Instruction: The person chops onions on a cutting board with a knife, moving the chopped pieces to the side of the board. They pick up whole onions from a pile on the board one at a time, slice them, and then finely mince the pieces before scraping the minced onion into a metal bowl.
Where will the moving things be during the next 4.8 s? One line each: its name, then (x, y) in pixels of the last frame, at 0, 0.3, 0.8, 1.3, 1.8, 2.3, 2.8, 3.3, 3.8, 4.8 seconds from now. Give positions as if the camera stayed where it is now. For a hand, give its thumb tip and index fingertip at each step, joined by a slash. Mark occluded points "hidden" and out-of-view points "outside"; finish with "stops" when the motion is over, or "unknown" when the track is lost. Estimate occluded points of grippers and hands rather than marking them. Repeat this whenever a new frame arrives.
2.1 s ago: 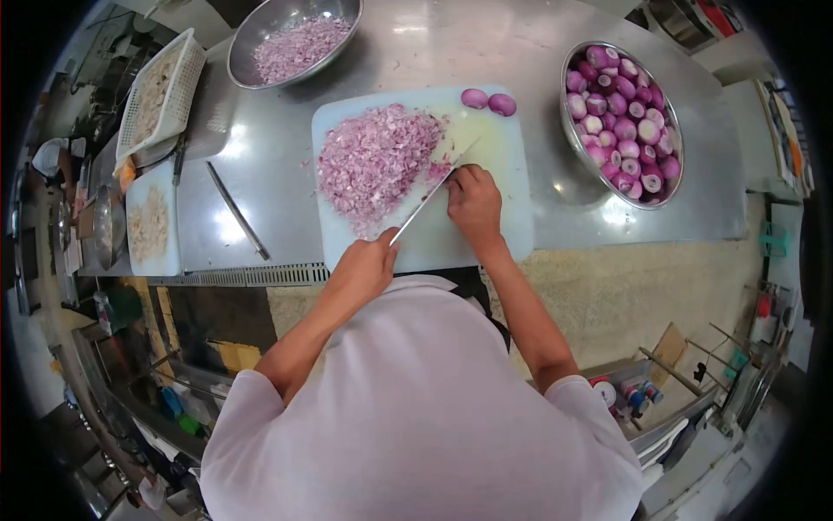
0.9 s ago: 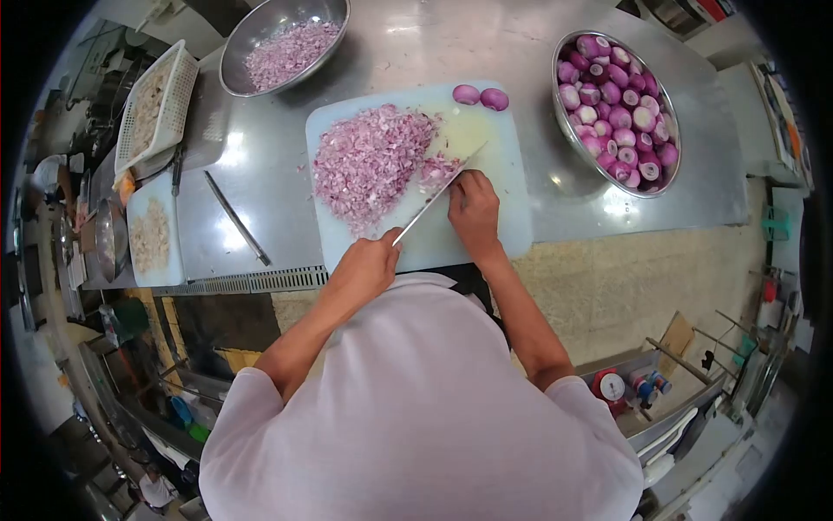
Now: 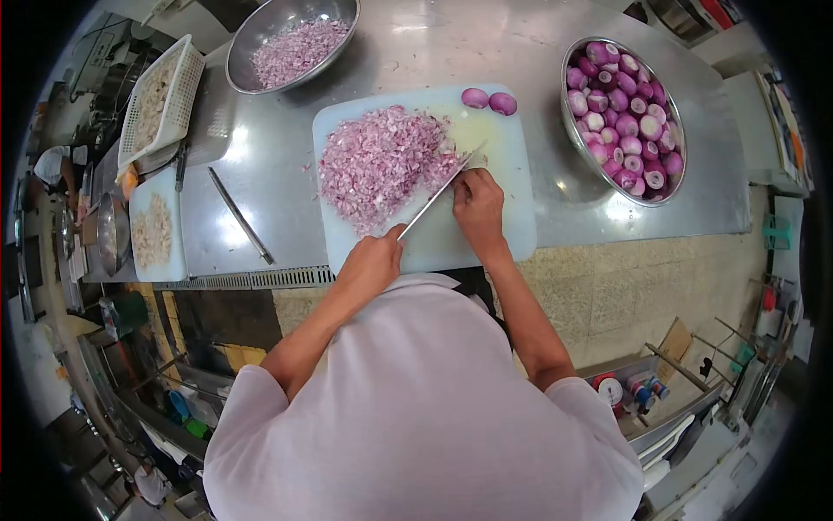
kitchen knife: (436, 195) (434, 197) (430, 194) (427, 197) (433, 203) (438, 202) (446, 199) (410, 174) (406, 173) (433, 163)
red onion half: (502, 103) (502, 103) (502, 103) (502, 103) (502, 103) (502, 103) (502, 103) (502, 103) (487, 96) (440, 187)
left hand: (403, 239)/(404, 223) (401, 240)/(403, 224) (397, 241)/(398, 224) (394, 247)/(396, 231) (400, 250)/(400, 235) (405, 246)/(407, 230) (411, 241)/(413, 224) (386, 221)/(383, 225) (384, 219)/(379, 227) (413, 215)/(407, 227)
right hand: (463, 182)/(460, 178) (460, 179)/(458, 177) (462, 180)/(460, 175) (461, 183)/(460, 178) (462, 181)/(461, 179) (468, 182)/(466, 182) (543, 172)/(543, 169) (535, 137)/(536, 131) (478, 90)/(475, 82) (450, 183)/(444, 178)

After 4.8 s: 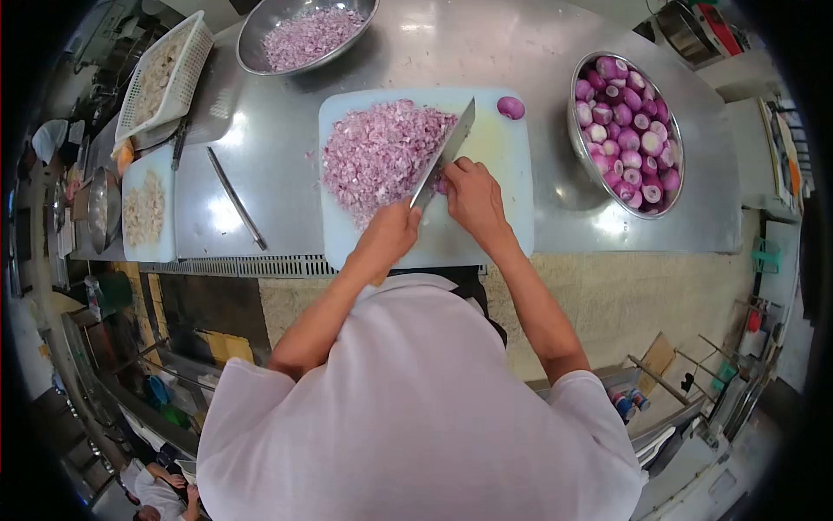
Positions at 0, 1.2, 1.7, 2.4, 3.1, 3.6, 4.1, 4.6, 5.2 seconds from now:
kitchen knife: (440, 159) (454, 151) (442, 148) (459, 151) (462, 149) (451, 154) (462, 155) (468, 157) (465, 162)
red onion half: (444, 184) (453, 185) (444, 186) (450, 185) (453, 186) (448, 188) (452, 193) (456, 200) hidden
left hand: (416, 209)/(409, 221) (437, 207)/(433, 214) (423, 205)/(419, 204) (436, 195)/(429, 202) (443, 197)/(437, 201) (428, 205)/(421, 209) (442, 202)/(435, 205) (447, 205)/(441, 211) (444, 206)/(435, 214)
right hand: (455, 180)/(449, 176) (461, 182)/(459, 180) (463, 189)/(460, 183) (461, 180)/(456, 176) (465, 183)/(461, 181) (455, 188)/(453, 185) (461, 191)/(456, 190) (464, 196)/(461, 196) (481, 205)/(479, 203)

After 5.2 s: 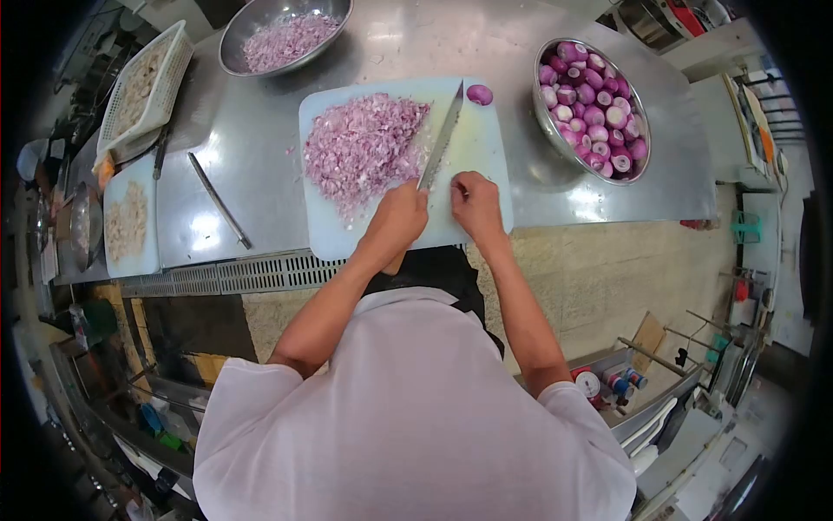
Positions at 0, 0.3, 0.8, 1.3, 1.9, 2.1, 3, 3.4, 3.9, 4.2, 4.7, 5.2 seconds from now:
kitchen knife: (441, 142) (441, 164) (395, 160) (393, 160) (422, 161) (422, 162) (425, 164) (428, 170) (430, 173) (431, 171) (434, 173) (427, 172)
red onion half: (479, 94) (479, 94) (479, 94) (460, 115) (436, 157) (436, 155) (439, 155) (441, 155) stops
left hand: (424, 185)/(416, 194) (421, 206)/(413, 212) (369, 206)/(366, 208) (372, 205)/(368, 213) (399, 211)/(395, 203) (399, 214)/(396, 203) (395, 211)/(393, 199) (395, 216)/(392, 205) (397, 216)/(395, 210) (396, 219)/(393, 211) (396, 219)/(394, 215) (393, 217)/(393, 208)
right hand: (459, 183)/(457, 182) (506, 204)/(506, 200) (512, 147)/(512, 141) (463, 114)/(460, 105) (446, 150)/(439, 146) (446, 151)/(443, 148) (452, 154)/(448, 150) (450, 155)/(448, 151) (453, 157)/(452, 153) stops

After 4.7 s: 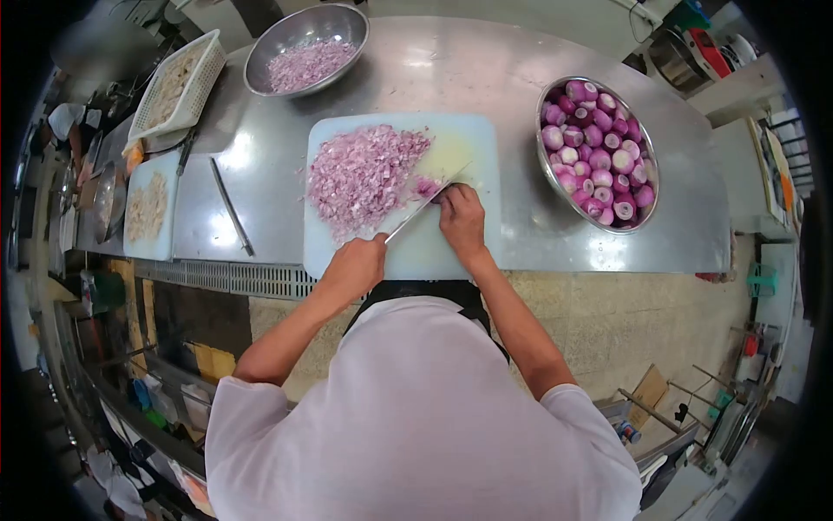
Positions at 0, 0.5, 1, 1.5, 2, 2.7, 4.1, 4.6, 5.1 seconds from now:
kitchen knife: (420, 208) (414, 206) (407, 199) (418, 203) (407, 195) (418, 207) (442, 212) (417, 211) (307, 161)
left hand: (378, 249)/(379, 244) (377, 246)/(378, 237) (375, 244)/(374, 237) (387, 245)/(386, 239) (377, 245)/(374, 241) (387, 253)/(386, 251) (408, 248)/(403, 250) (388, 250)/(383, 251) (295, 189)/(292, 192)
right hand: (448, 196)/(445, 192) (448, 194)/(443, 189) (448, 193)/(443, 185) (447, 191)/(444, 187) (446, 193)/(441, 187) (448, 195)/(444, 191) (517, 190)/(517, 186) (510, 190)/(512, 186) (473, 191)/(471, 182)

